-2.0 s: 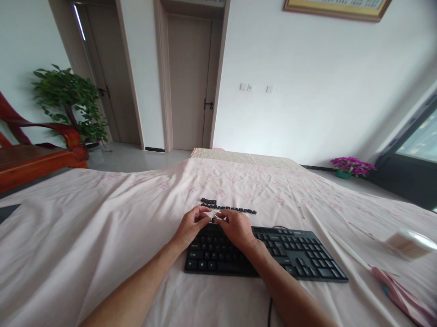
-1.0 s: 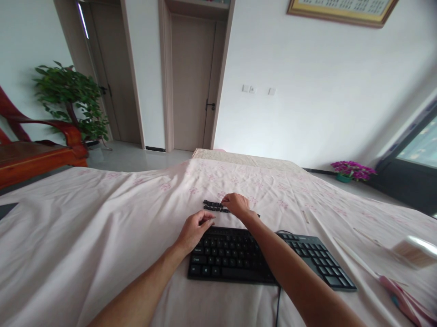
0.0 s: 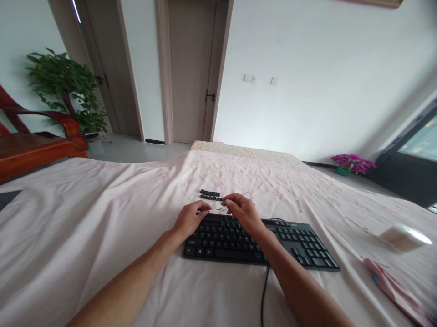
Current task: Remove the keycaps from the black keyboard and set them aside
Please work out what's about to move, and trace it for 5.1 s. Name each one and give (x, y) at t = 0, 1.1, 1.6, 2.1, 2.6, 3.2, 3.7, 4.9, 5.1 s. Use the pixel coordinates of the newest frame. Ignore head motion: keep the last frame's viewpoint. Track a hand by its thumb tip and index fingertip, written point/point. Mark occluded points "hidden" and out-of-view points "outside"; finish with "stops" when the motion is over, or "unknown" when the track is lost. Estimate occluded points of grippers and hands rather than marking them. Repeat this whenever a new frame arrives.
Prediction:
wire keycap puller: (225, 208) (225, 213) (226, 218) (224, 213) (220, 209) hidden hidden (243, 203) (240, 205)
black keycap: hidden hidden hidden (227, 215) (221, 212) (225, 194) stops
left hand: (208, 211)/(212, 209) (219, 223)/(220, 226) (227, 221)/(225, 226) (223, 217)/(227, 209) (220, 211)/(220, 199) (218, 215)/(226, 210) (220, 217)/(226, 215) (222, 219)/(231, 216) (222, 220)/(230, 218)
right hand: (225, 201)/(223, 200) (223, 208)/(217, 218) (228, 213)/(222, 222) (235, 208)/(224, 210) (222, 211)/(221, 211) (230, 193)/(229, 194) (225, 194)/(225, 194) (237, 204)/(233, 210) (234, 206)/(230, 215)

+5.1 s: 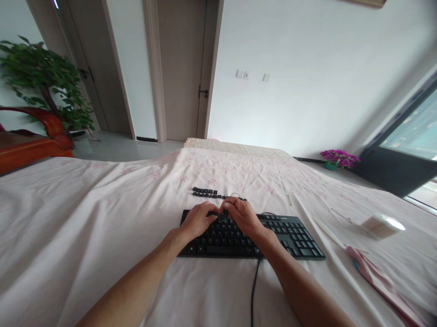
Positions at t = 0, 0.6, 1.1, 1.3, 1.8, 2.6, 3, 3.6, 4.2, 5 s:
wire keycap puller: (231, 201) (225, 214) (227, 215) (223, 212) (218, 208) (247, 194) (246, 194) (234, 197) (239, 197) (232, 210)
black keycap: hidden hidden hidden (221, 213) (219, 211) (220, 190) stops
left hand: (214, 217)/(222, 214) (223, 220)/(220, 222) (224, 218)/(223, 219) (219, 217)/(224, 210) (219, 213)/(219, 200) (218, 218)/(224, 214) (218, 218)/(225, 216) (217, 218)/(224, 216) (217, 219)/(225, 214) (228, 220)/(226, 223)
right hand: (225, 202)/(221, 211) (224, 210)/(219, 219) (231, 211)/(221, 216) (232, 210)/(223, 210) (219, 210)/(218, 211) (223, 189)/(222, 190) (222, 190)/(221, 191) (229, 183)/(224, 188) (235, 198)/(229, 209) (230, 209)/(226, 219)

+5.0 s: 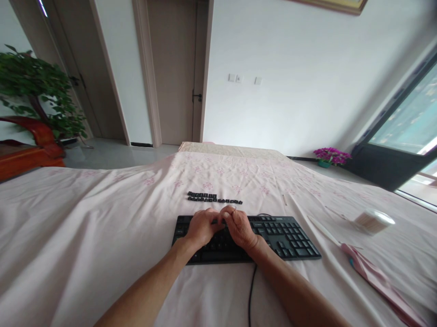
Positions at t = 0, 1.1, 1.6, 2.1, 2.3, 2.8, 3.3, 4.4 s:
wire keycap puller: (226, 213) (218, 211) (218, 209) hidden hidden hidden hidden hidden
black keycap: hidden (220, 214) (220, 211) (224, 198) (224, 197) (221, 195) stops
left hand: (223, 224)/(221, 227) (218, 216)/(218, 202) (216, 216)/(218, 203) (218, 217)/(223, 211) (219, 218)/(225, 215) (219, 219)/(226, 217) stops
right hand: (224, 212)/(220, 223) (221, 213)/(218, 211) (224, 208)/(222, 210) (227, 198)/(226, 199) (226, 196)/(226, 198) (225, 194)/(225, 196) (223, 195)/(223, 197) (222, 192)/(222, 194)

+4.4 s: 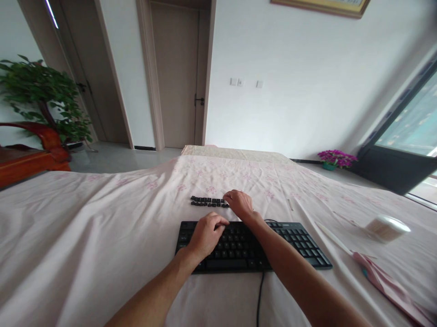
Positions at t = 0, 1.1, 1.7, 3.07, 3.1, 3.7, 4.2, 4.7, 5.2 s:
wire keycap puller: hidden (253, 208) hidden (242, 204) (242, 205) (237, 215) (236, 215) (239, 207) (239, 207)
right hand: (225, 197)/(225, 199) (231, 201)/(222, 199) (230, 191)/(226, 189) (232, 207)/(228, 211) (231, 208)/(227, 213) (222, 219)/(222, 226) (226, 217)/(224, 226) (230, 215)/(228, 223) (231, 214)/(230, 221)

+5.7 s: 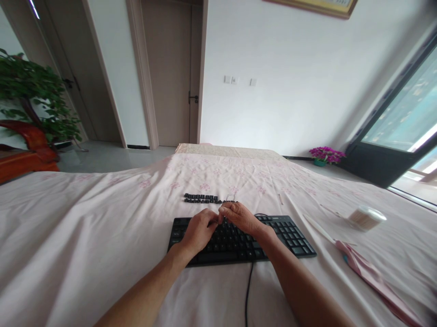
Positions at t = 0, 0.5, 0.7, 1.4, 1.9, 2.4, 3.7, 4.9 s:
wire keycap puller: (228, 201) (226, 206) (227, 203) (223, 210) (225, 208) (225, 208) (224, 206) hidden
right hand: (220, 208)/(220, 222) (216, 215)/(219, 226) (218, 209)/(220, 224) (214, 216)/(215, 226) (217, 209)/(219, 222) (217, 210)/(219, 223) stops

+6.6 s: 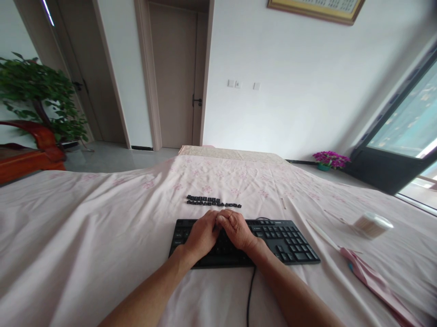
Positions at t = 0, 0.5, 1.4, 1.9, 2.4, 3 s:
wire keycap puller: hidden hidden (234, 212) (236, 207) (233, 216) (245, 212)
left hand: (220, 222)/(225, 221) (220, 223)/(224, 224) (211, 222)/(220, 214) (214, 224)/(223, 221) (220, 229)/(226, 229) (229, 229)/(230, 227)
right hand: (219, 217)/(220, 226) (219, 218)/(219, 227) (235, 201)/(226, 215) (229, 209)/(226, 226) (229, 214)/(226, 230) (239, 210)/(230, 226)

